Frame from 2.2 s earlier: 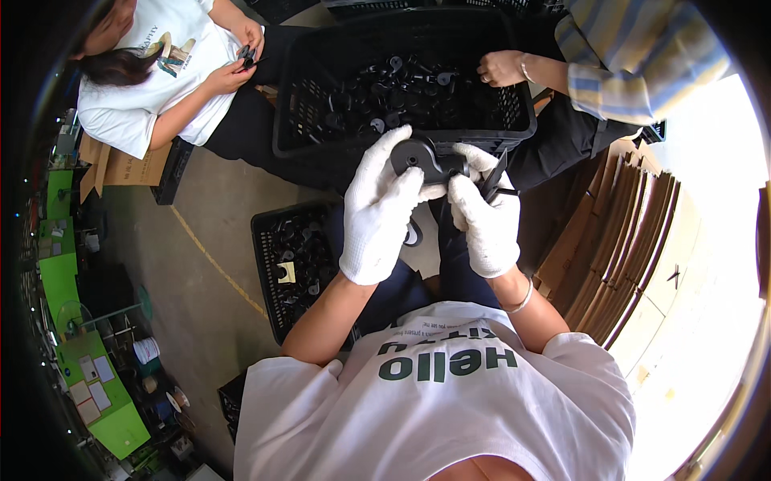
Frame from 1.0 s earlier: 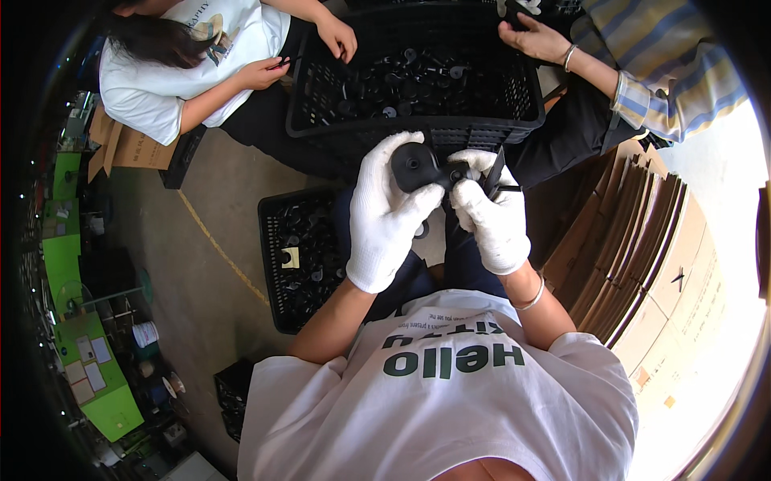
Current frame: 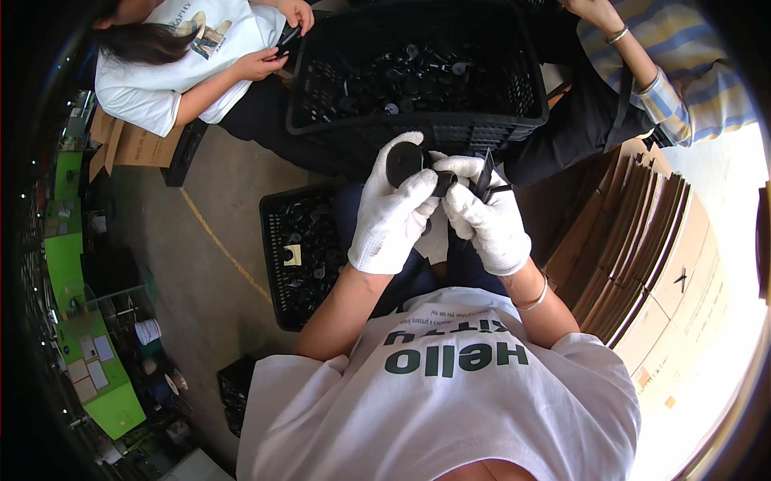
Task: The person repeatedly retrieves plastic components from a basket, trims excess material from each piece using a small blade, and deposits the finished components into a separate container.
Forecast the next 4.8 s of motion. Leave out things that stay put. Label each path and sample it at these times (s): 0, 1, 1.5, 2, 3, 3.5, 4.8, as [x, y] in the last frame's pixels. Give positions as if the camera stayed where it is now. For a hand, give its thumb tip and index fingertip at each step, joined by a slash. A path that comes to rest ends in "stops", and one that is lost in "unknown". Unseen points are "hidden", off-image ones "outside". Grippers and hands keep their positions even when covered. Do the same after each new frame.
black plastic caster housing: [416, 168] [423, 131] [408, 134] [427, 154] [423, 143] [418, 138] [436, 134]
small black-handled trimming blade: [484, 179] [510, 161] [455, 141] [467, 162] [467, 144] stops
left hand: [425, 169]/[415, 137] [431, 144]/[413, 107] [427, 150]/[396, 99] [442, 166]/[414, 119] [442, 149]/[422, 102] [438, 146]/[423, 108] [439, 138]/[431, 96]
right hand: [451, 191]/[437, 168] [498, 169]/[495, 169] [463, 153]/[472, 137] [472, 169]/[485, 166] [481, 159]/[498, 154] [484, 160]/[492, 151] [484, 160]/[491, 154]

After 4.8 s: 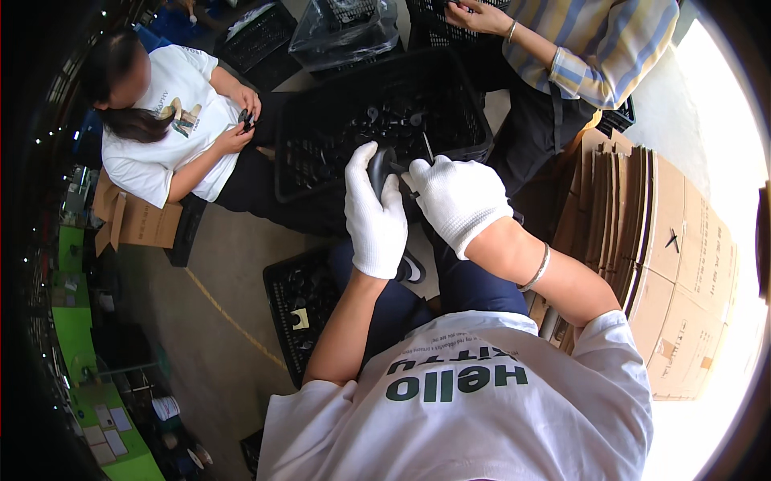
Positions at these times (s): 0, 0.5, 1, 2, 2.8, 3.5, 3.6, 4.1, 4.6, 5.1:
black plastic caster housing: [382, 172] [366, 163] [374, 164] [379, 165] [375, 164] [374, 164] [374, 164] [379, 154] [394, 171] [358, 143]
small black-handled trimming blade: [407, 172] [407, 167] [401, 167] [406, 165] [400, 161] [400, 159] [400, 163] [402, 154] [414, 177] [414, 160]
left hand: [386, 176]/[371, 144] [376, 172]/[350, 139] [381, 171]/[367, 135] [387, 174]/[373, 139] [389, 170]/[373, 145] [384, 170]/[373, 147] [386, 170]/[372, 147] [388, 165]/[372, 138] [389, 181]/[381, 145] [362, 156]/[345, 121]
right hand: [423, 182]/[428, 177] [414, 176]/[421, 173] [417, 175]/[422, 171] [425, 176]/[426, 169] [405, 170]/[418, 159] [417, 170]/[417, 157] [421, 170]/[419, 159] [422, 166]/[419, 153] [407, 170]/[412, 189] [423, 164]/[422, 170]

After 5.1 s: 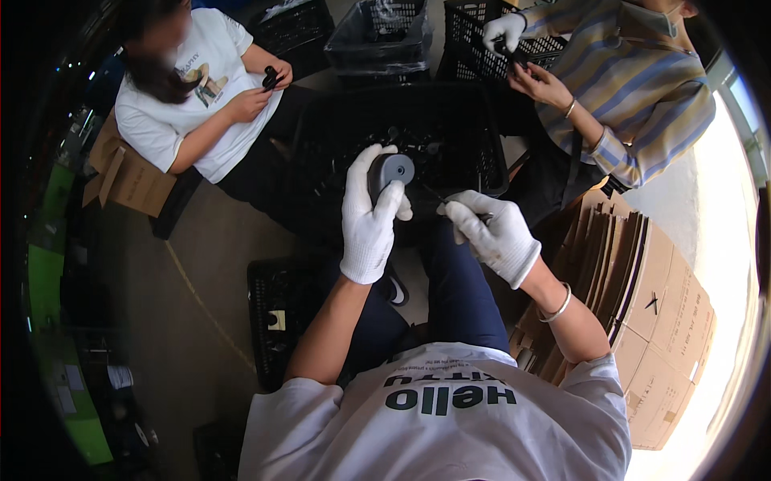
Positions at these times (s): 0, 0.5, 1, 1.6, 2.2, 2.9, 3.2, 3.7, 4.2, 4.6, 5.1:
black plastic caster housing: [393, 173] [395, 181] [393, 198] [409, 235] [381, 180] [401, 207] [404, 220] [398, 218] [391, 223] [387, 230] [387, 231]
small black-handled trimming blade: [443, 202] [451, 200] [455, 210] [426, 215] [444, 167] [448, 208] [452, 213] [448, 213] [442, 217] [440, 220] [440, 223]
left hand: [394, 187]/[384, 148] [389, 189]/[382, 154] [384, 182]/[410, 170] [381, 221]/[407, 221] [352, 167]/[399, 177] [372, 202]/[392, 189] [402, 225]/[395, 200] [381, 229]/[396, 197] [379, 230]/[389, 204] [374, 237]/[386, 211] [378, 235]/[385, 211]
right hand: [452, 208]/[447, 212] [456, 211]/[446, 209] [460, 215]/[451, 202] [419, 223]/[416, 214] [448, 178]/[455, 171] [454, 220]/[454, 189] [454, 225]/[454, 193] [454, 225]/[448, 191] [449, 232]/[443, 197] [457, 231]/[438, 199] [454, 235]/[439, 202]

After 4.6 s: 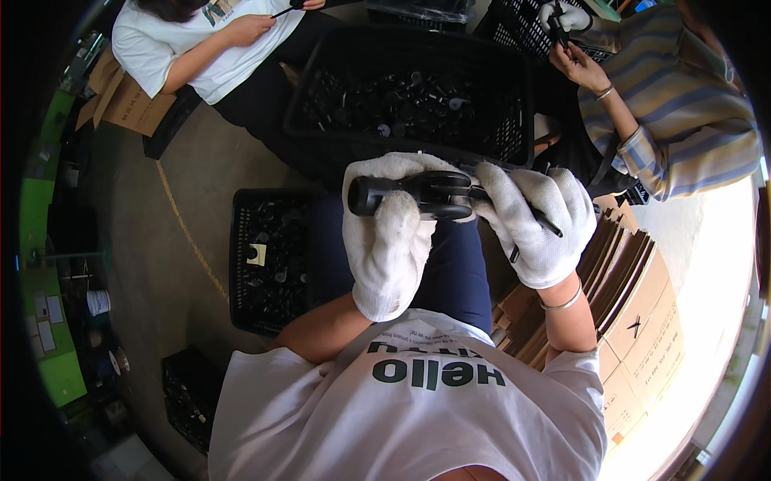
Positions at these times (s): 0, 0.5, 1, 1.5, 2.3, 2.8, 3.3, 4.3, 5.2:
black plastic caster housing: [413, 194] [414, 195] [415, 195] [415, 194] [414, 199] [405, 200] [405, 203] [406, 209] [408, 191]
small black-handled trimming blade: [475, 192] [473, 195] [474, 199] [473, 201] [469, 206] [467, 207] [466, 210] [466, 212] [489, 179]
left hand: [396, 201]/[416, 168] [402, 199]/[415, 168] [375, 192]/[416, 172] [391, 198]/[417, 170] [383, 201]/[409, 172] [377, 208]/[408, 175] [370, 212]/[412, 179] [386, 210]/[405, 184] [359, 170]/[400, 167]
right hand: [488, 209]/[482, 169] [484, 212]/[481, 172] [486, 214]/[482, 173] [483, 215]/[484, 174] [479, 218]/[481, 181] [490, 221]/[478, 179] [483, 226]/[484, 189] [482, 222]/[485, 187] [499, 198]/[508, 161]

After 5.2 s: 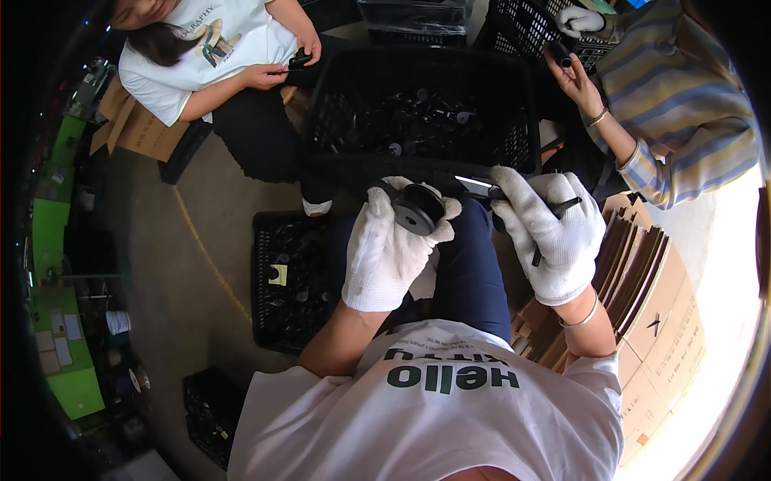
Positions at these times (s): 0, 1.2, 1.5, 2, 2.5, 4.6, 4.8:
black plastic caster housing: [413, 207] [395, 218] [398, 212] [401, 209] [407, 200] hidden hidden
small black-handled trimming blade: [488, 190] [482, 240] [478, 243] [462, 238] [462, 227] [459, 234] [453, 241]
left hand: [366, 190]/[405, 185] [384, 233]/[393, 192] [390, 225]/[397, 184] [406, 216]/[404, 183] [408, 201]/[413, 177] [412, 21]/[419, 19] [408, 139]/[403, 144]
right hand: [500, 207]/[502, 171] [477, 254]/[475, 236] [470, 253]/[465, 236] [462, 250]/[460, 237] [439, 231]/[443, 207] [446, 234]/[442, 238] [440, 242]/[435, 245]

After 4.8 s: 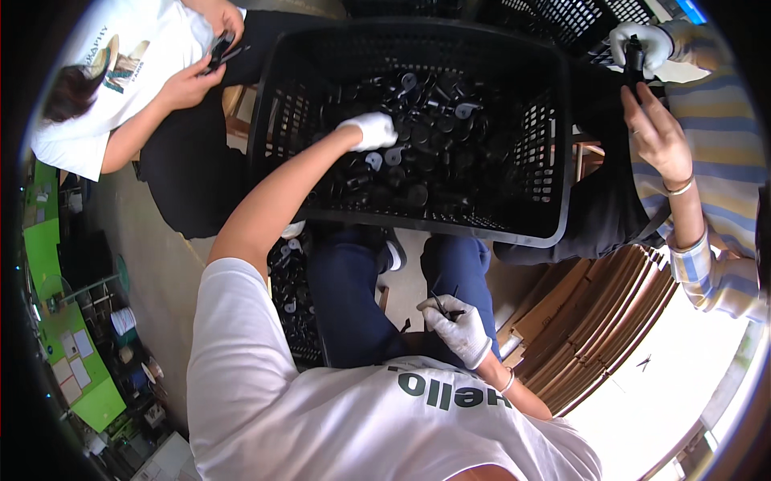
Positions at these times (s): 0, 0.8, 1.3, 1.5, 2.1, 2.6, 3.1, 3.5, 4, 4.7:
black plastic caster housing: hidden hidden [408, 301] [433, 369] [430, 404] [431, 401] [426, 419] [417, 416] [403, 430] [424, 408]
small black-handled trimming blade: [442, 308] [427, 331] [484, 345] [513, 362] [500, 414] [507, 408] [471, 438] [464, 429] [472, 451] [465, 416]
left hand: [391, 141]/[385, 145] [338, 203]/[347, 186] [403, 326]/[391, 254] [421, 382]/[416, 374] [431, 418]/[413, 387] [433, 410]/[421, 384] [410, 425]/[419, 377] [402, 422]/[409, 392] [406, 423]/[401, 432] [420, 426]/[436, 378]
right hand: [426, 312]/[420, 309] [409, 336]/[407, 330] [454, 350]/[444, 332] [474, 369]/[460, 359] [457, 418]/[448, 386] [455, 418]/[456, 381] [424, 430]/[438, 423] [413, 425]/[434, 409] [433, 454]/[435, 425] [424, 431]/[417, 404]

